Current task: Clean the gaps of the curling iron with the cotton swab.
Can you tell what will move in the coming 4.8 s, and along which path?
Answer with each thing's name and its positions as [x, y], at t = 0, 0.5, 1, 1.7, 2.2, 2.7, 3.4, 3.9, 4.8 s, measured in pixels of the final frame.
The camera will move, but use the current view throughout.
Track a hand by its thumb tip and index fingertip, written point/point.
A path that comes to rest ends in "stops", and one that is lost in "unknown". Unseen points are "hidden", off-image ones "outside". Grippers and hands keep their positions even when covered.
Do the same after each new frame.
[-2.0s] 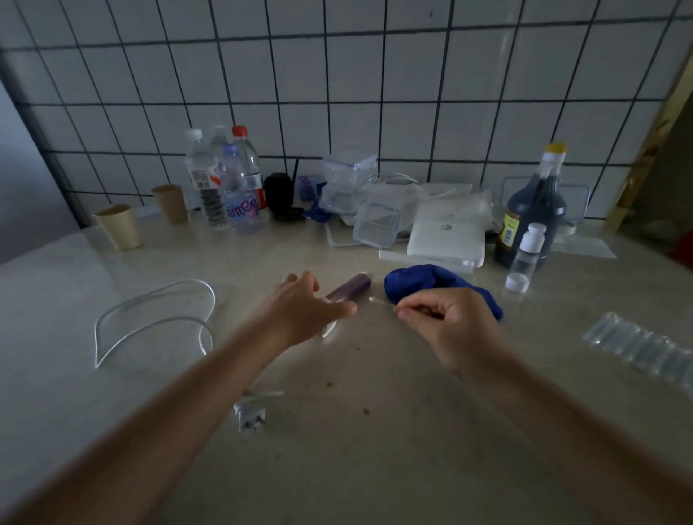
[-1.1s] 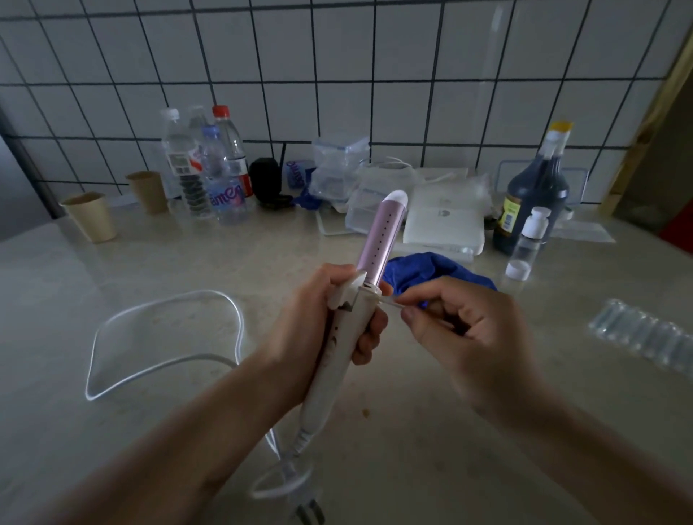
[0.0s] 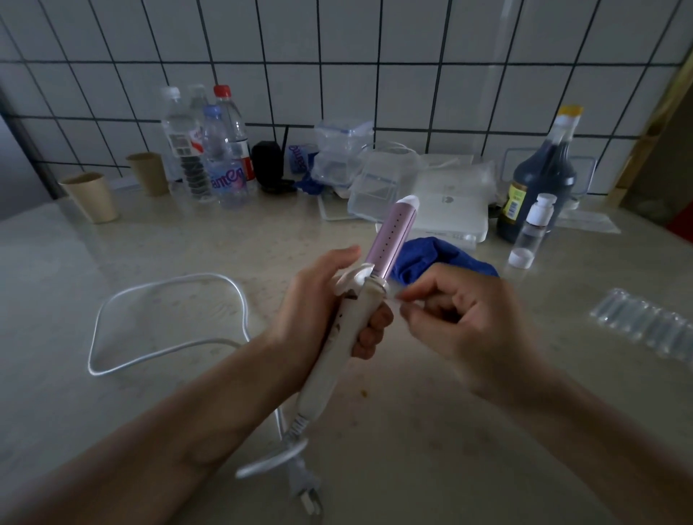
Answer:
white and pink curling iron: [357, 307] [369, 299] [365, 297] [354, 292] [357, 297] [359, 304] [360, 301] [365, 306] [360, 303]
cotton swab: [394, 300] [394, 307] [378, 324] [356, 347] [370, 332] [388, 306] [388, 304] [386, 309] [373, 334]
left hand: [367, 256]/[383, 307] [367, 250]/[411, 287] [369, 254]/[396, 285] [353, 246]/[378, 269] [368, 254]/[380, 282] [377, 253]/[391, 289] [377, 239]/[399, 287] [380, 268]/[394, 293] [375, 262]/[391, 291]
right hand: [398, 309]/[399, 310] [396, 310]/[393, 316] [387, 328]/[381, 330] [368, 360]/[373, 362] [378, 343]/[373, 348] [395, 318]/[390, 319] [400, 309]/[397, 317] [396, 318]/[392, 317] [379, 342]/[375, 343]

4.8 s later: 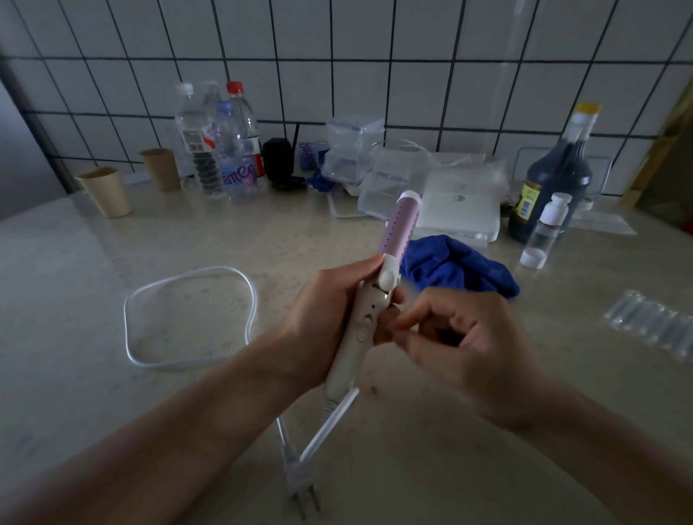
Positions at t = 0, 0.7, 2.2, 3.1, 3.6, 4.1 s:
cotton swab: [386, 330] [364, 360] [415, 285] [409, 301] [395, 308] [383, 326]
left hand: [387, 259]/[403, 288] [386, 256]/[406, 274] [372, 241]/[412, 281] [382, 247]/[414, 290] [382, 250]/[407, 292] [382, 249]/[408, 295]
right hand: [391, 339]/[387, 340] [374, 372]/[369, 370] [424, 296]/[424, 298] [412, 309]/[409, 311] [403, 319]/[397, 322] [390, 336]/[385, 339]

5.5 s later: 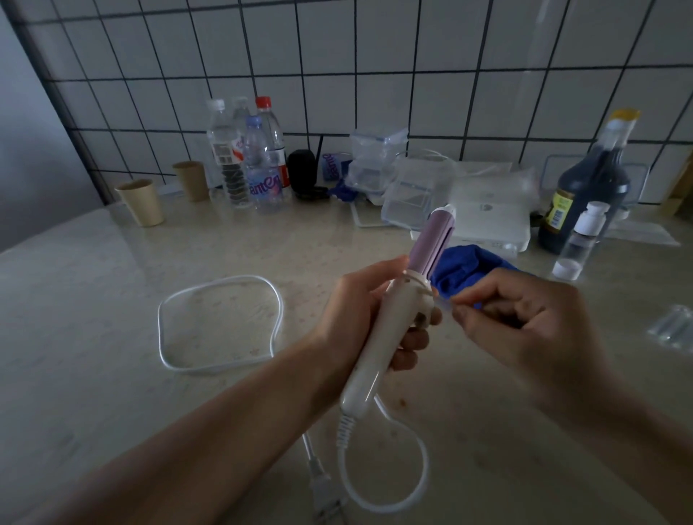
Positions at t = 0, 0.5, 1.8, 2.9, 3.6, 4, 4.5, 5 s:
white and pink curling iron: [400, 306] [406, 313] [408, 315] [402, 309] [406, 307] [410, 314] [413, 310] [420, 316]
cotton swab: [442, 301] [425, 325] [430, 323] [427, 323] [405, 346] [443, 313] [455, 280] [454, 298]
left hand: [418, 268]/[437, 300] [423, 268]/[448, 310] [421, 275]/[451, 311] [415, 258]/[443, 293] [407, 250]/[450, 290] [404, 257]/[452, 317] [411, 262]/[454, 314] [427, 281]/[467, 326]
right hand: [457, 312]/[449, 312] [432, 335]/[431, 336] [444, 331]/[436, 329] [434, 339]/[426, 340] [415, 361]/[410, 360] [446, 320]/[442, 322] [478, 290]/[471, 291] [465, 304]/[455, 301]

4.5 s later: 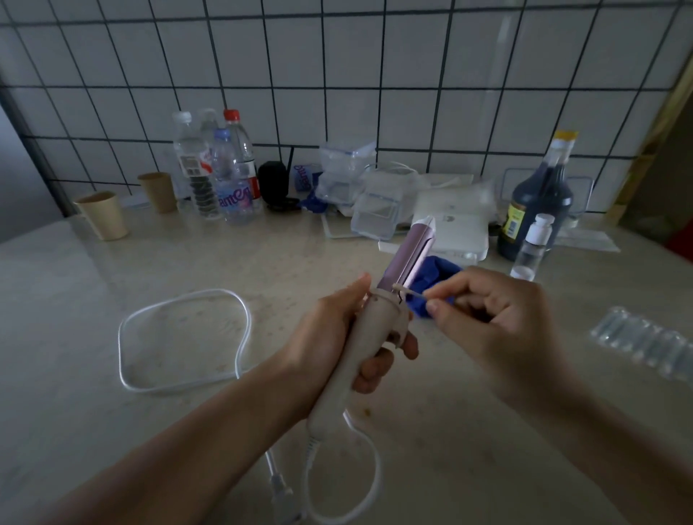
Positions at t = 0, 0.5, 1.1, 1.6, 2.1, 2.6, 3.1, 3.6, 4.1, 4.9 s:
white and pink curling iron: [375, 322] [380, 328] [387, 339] [385, 337] [384, 333] [386, 330] [386, 331] [380, 325] [385, 332] [383, 315]
cotton swab: [412, 292] [410, 310] [471, 251] [440, 269] [411, 295] [446, 263] [468, 250] [406, 309] [473, 245] [424, 278]
left hand: [372, 275]/[413, 324] [386, 294]/[423, 336] [394, 303]/[427, 343] [398, 302]/[409, 333] [402, 302]/[407, 326] [410, 304]/[409, 323] [414, 311]/[413, 326] [407, 304]/[407, 314] [393, 310]/[405, 334] [398, 298]/[407, 294]
right hand: [432, 301]/[426, 303] [420, 315]/[411, 312] [483, 261]/[480, 260] [450, 286]/[448, 288] [427, 309]/[423, 309] [461, 280]/[458, 282] [480, 264]/[477, 266] [419, 321]/[416, 322] [488, 258]/[483, 258] [446, 294]/[446, 297]

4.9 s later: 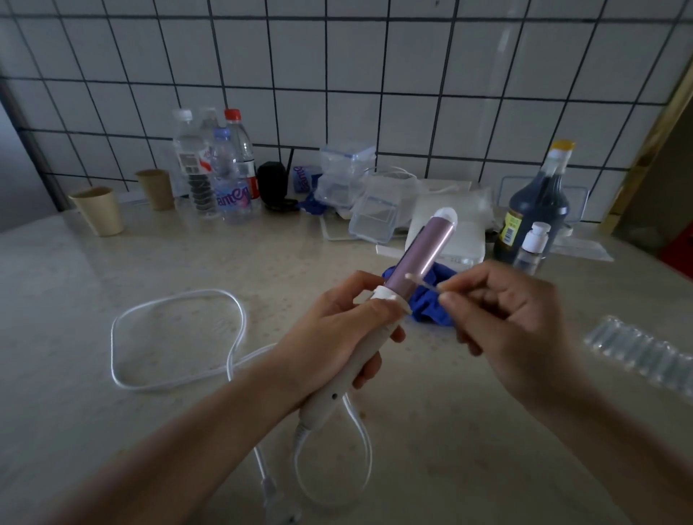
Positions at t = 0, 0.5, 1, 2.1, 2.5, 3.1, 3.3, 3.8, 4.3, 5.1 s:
white and pink curling iron: [380, 318] [387, 326] [386, 326] [381, 325] [374, 317] [378, 320] [376, 320] [380, 324] [384, 312] [372, 303]
cotton swab: [422, 283] [473, 258] [461, 254] [440, 270] [421, 284] [438, 270] [434, 274] [465, 253] [448, 260] [407, 303]
left hand: [396, 302]/[404, 298] [410, 329]/[412, 313] [412, 327]/[410, 305] [407, 326]/[402, 301] [399, 317]/[396, 293] [399, 322]/[395, 293] [400, 324]/[394, 293] [400, 324]/[402, 313] [410, 317]/[402, 293] [390, 318]/[390, 289]
right hand: [443, 299]/[444, 302] [482, 265]/[480, 268] [476, 266]/[472, 267] [454, 286]/[447, 284] [435, 299]/[425, 279] [456, 285]/[439, 266] [448, 291]/[434, 275] [476, 269]/[469, 244] [464, 278]/[451, 258] [421, 312]/[400, 299]

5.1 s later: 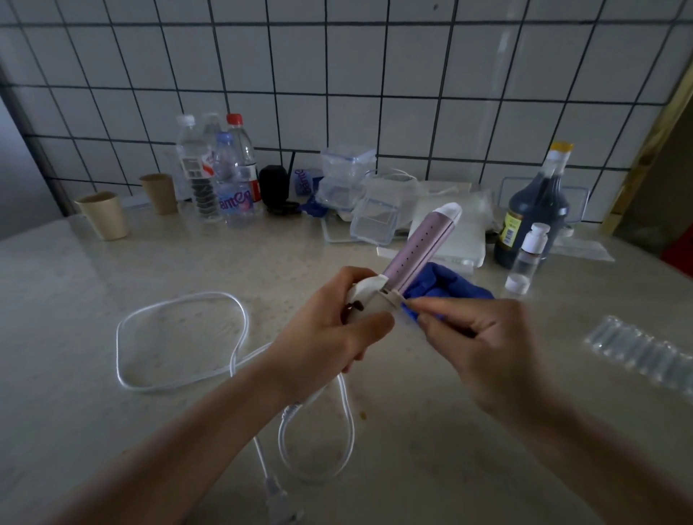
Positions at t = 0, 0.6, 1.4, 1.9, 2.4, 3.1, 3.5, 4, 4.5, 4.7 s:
white and pink curling iron: [372, 304] [381, 314] [382, 309] [387, 309] [385, 308] [381, 306] [378, 299] [389, 306] [399, 309] [399, 307]
cotton swab: [406, 304] [440, 265] [413, 291] [454, 251] [446, 259] [475, 238] [475, 237] [430, 295] hidden hidden
left hand: [389, 319]/[389, 290] [361, 281]/[398, 324] [369, 287]/[382, 330] [392, 298]/[375, 333] [404, 311]/[380, 326] [393, 302]/[378, 324] [382, 295]/[378, 319] [393, 302]/[392, 322] [406, 317]/[398, 318] [407, 313]/[397, 314]
right hand: [420, 313]/[399, 300] [457, 282]/[443, 263] [435, 298]/[418, 280] [471, 269]/[464, 245] [460, 275]/[451, 252] [485, 260]/[476, 246] [486, 261]/[478, 250] [437, 303]/[426, 304] [424, 317]/[411, 315] [439, 301]/[423, 293]

